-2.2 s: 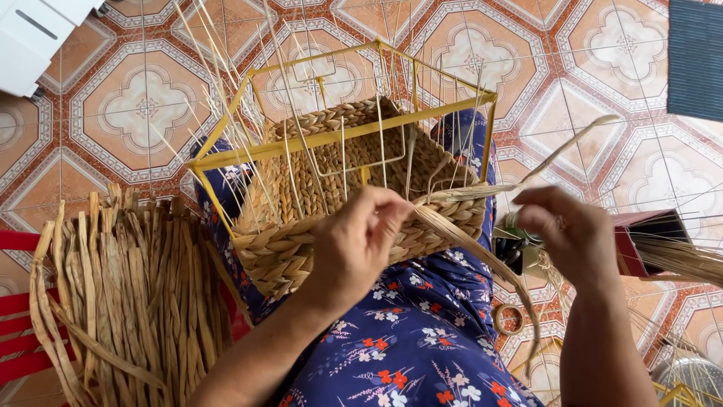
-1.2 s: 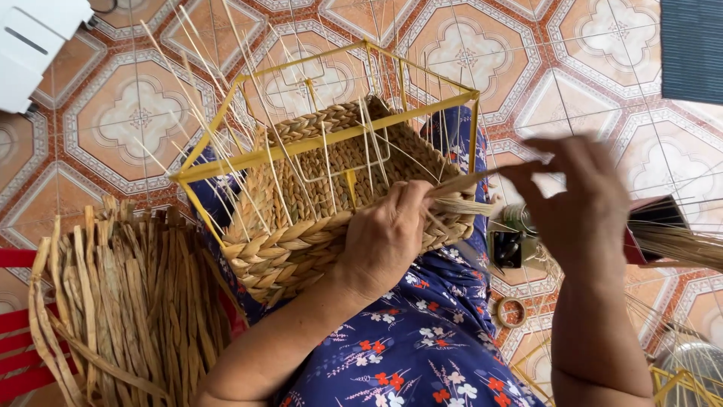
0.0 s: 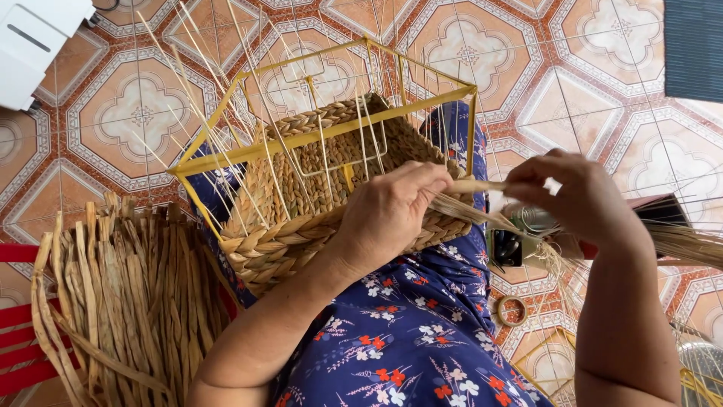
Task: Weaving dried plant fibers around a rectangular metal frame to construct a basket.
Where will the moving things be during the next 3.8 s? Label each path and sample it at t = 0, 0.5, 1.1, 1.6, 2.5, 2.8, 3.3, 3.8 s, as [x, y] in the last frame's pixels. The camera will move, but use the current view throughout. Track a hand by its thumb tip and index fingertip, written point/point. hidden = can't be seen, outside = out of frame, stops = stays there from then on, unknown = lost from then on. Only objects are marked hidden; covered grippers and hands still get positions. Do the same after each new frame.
left hand: [447, 190]/[447, 181] [432, 203]/[411, 186] [446, 185]/[438, 186] [440, 197]/[441, 191] [460, 180]/[465, 174] [448, 176]/[433, 165] [480, 200]/[468, 188] [452, 177]/[442, 172]
right hand: [510, 192]/[510, 179] [481, 230]/[483, 213] [507, 194]/[512, 180] [453, 184]/[448, 163] [484, 194]/[477, 170] [493, 170]/[501, 156] [520, 172]/[524, 167] [469, 153]/[464, 128]

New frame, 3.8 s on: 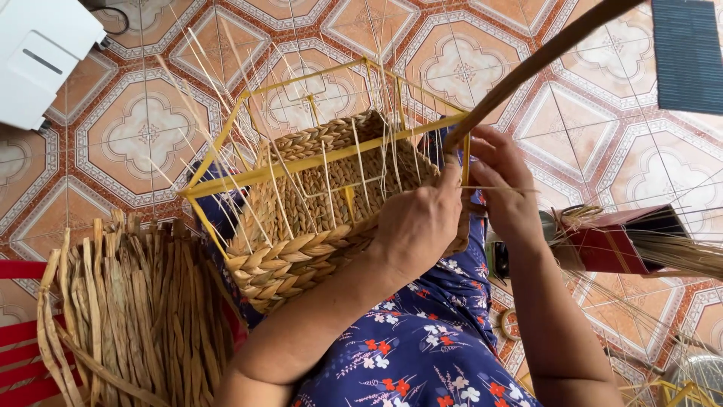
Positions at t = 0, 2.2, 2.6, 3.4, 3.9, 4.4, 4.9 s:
woven basket on a yellow metal frame: [333, 189] [345, 185] [343, 188] [325, 190] [370, 166] [363, 159] [357, 149]
left hand: [457, 186]/[447, 182] [469, 208]/[476, 173] [457, 195]/[466, 191] [469, 158]/[465, 152] [269, 182]/[239, 178] [218, 189]/[219, 174] [233, 193]/[222, 187]

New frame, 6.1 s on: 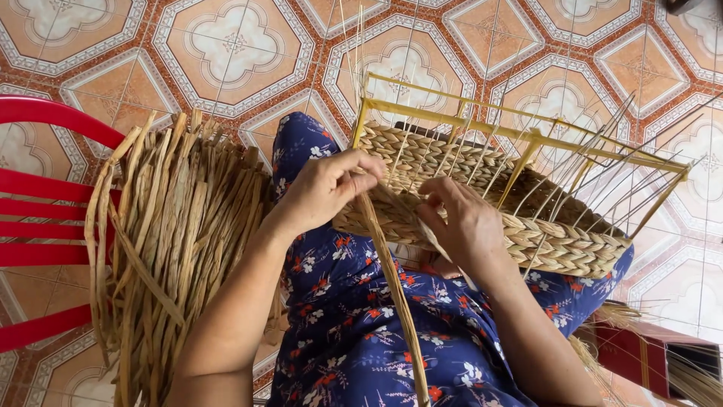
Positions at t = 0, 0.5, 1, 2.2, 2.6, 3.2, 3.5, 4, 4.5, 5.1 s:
dried plant fiber strand: hidden hidden hidden hidden hidden hidden hidden [109, 221] [109, 226] [453, 262]
left hand: [373, 180]/[379, 171] [377, 183]/[379, 177] [375, 174]/[379, 173] [400, 182]/[391, 178] [407, 190]/[401, 184] [410, 196]/[415, 191] [409, 174]/[411, 171] [156, 231]/[132, 230] [117, 236]/[118, 235] [375, 269]/[383, 264]
right hand: [423, 210]/[428, 186] [442, 216]/[433, 204] [404, 183]/[401, 176] [437, 238]/[442, 233] [439, 208]/[439, 186] [455, 216]/[466, 197] [471, 215]/[486, 215] [549, 227]/[544, 225] [542, 229]/[538, 225] [546, 251]/[539, 219]

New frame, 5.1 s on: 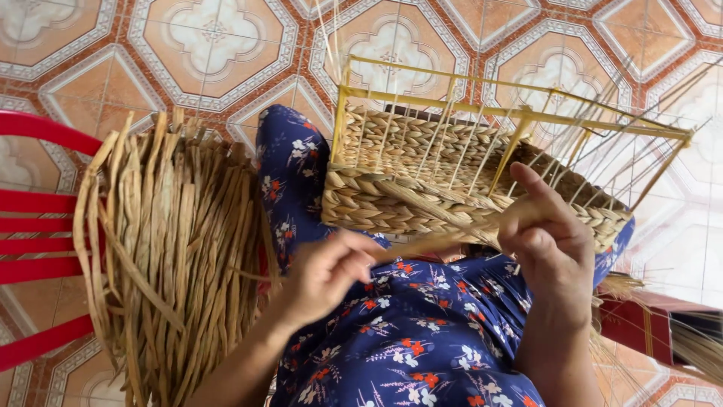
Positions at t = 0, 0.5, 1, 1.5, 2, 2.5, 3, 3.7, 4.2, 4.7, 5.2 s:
woven basket on a yellow metal frame: [488, 162] [499, 162] [508, 162] [501, 158] [503, 161] [498, 163] stops
dried plant fiber strand: [441, 241] [503, 222] [572, 200] [564, 199] [574, 208] [545, 242] [518, 224] [540, 165] [590, 133] [517, 219] [561, 258]
left hand: [363, 253]/[371, 247] [391, 190]/[392, 178] [403, 181]/[401, 174] [400, 176]/[394, 169] [420, 185]/[415, 181] [412, 168]/[412, 170] [412, 161]/[409, 155] [433, 187]/[423, 184] [424, 175]/[426, 169] [433, 191]/[436, 191] [435, 193]/[434, 189]
right hand: [535, 223]/[527, 190] [699, 287]/[691, 278] [430, 186]/[434, 178] [409, 183]/[419, 172] [455, 191]/[458, 180] [437, 188]/[441, 177] [477, 214]/[494, 199] [475, 206]/[476, 192] [489, 196]/[479, 195] [477, 218]/[493, 167] [449, 216]/[446, 180]

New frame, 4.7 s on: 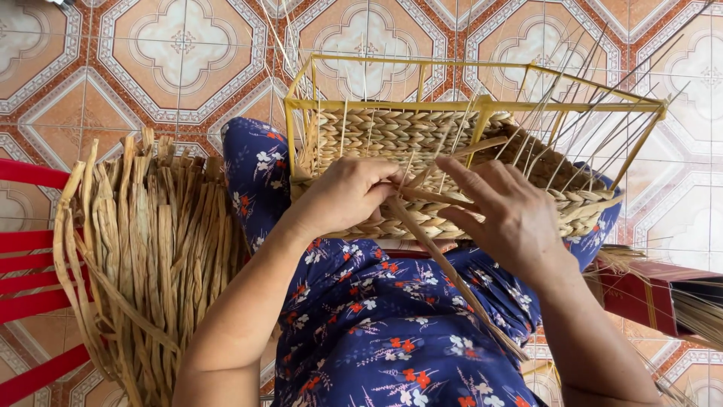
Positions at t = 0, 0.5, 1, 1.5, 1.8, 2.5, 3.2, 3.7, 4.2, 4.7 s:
dried plant fiber strand: [480, 207] [528, 242] [555, 217] [505, 202] [510, 202] [497, 229] [549, 275] [488, 264] [472, 212] [556, 194]
left hand: [396, 188]/[399, 188] [396, 191]/[394, 186] [396, 182]/[403, 179] [396, 181]/[388, 151] [407, 176]/[381, 152] [408, 187]/[402, 183] [406, 177]/[409, 173] [417, 175]/[423, 175] [437, 207]/[442, 174] [424, 193]/[426, 184]
right hand: [441, 211]/[448, 157] [414, 212]/[409, 175] [459, 192]/[458, 192] [462, 270]/[452, 263] [481, 272]/[481, 276] [498, 161]/[476, 149] [433, 208]/[429, 192] [484, 205]/[495, 196] [463, 221]/[464, 205] [439, 181]/[452, 155]

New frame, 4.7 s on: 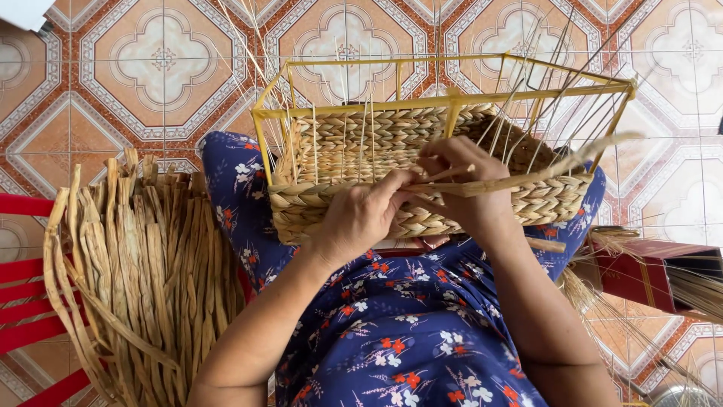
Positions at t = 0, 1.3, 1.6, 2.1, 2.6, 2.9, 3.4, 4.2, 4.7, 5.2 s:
woven basket on a yellow metal frame: [433, 156] [432, 157] [429, 158] [436, 155] [430, 151] [424, 152] [416, 152] [414, 155] [413, 174] [409, 169]
dried plant fiber strand: [520, 181] [465, 192] [544, 232] [472, 196] [489, 220] [489, 220] [489, 220] [549, 158] [486, 257] [577, 187]
left hand: [405, 191]/[406, 181] [441, 203]/[436, 170] [431, 198]/[421, 195] [433, 165]/[438, 162] [269, 177]/[257, 158] [267, 183]/[261, 160] [276, 171]/[265, 151] [431, 178]/[430, 179] [418, 199]/[427, 197] [425, 187]/[426, 189]
right hand: [418, 177]/[430, 151] [473, 196]/[480, 189] [434, 178]/[424, 160] [460, 155]/[468, 118] [528, 193]/[532, 186] [582, 179]/[588, 158] [552, 207]/[544, 200] [481, 199]/[483, 185] [448, 194]/[454, 190] [472, 220]/[464, 216]

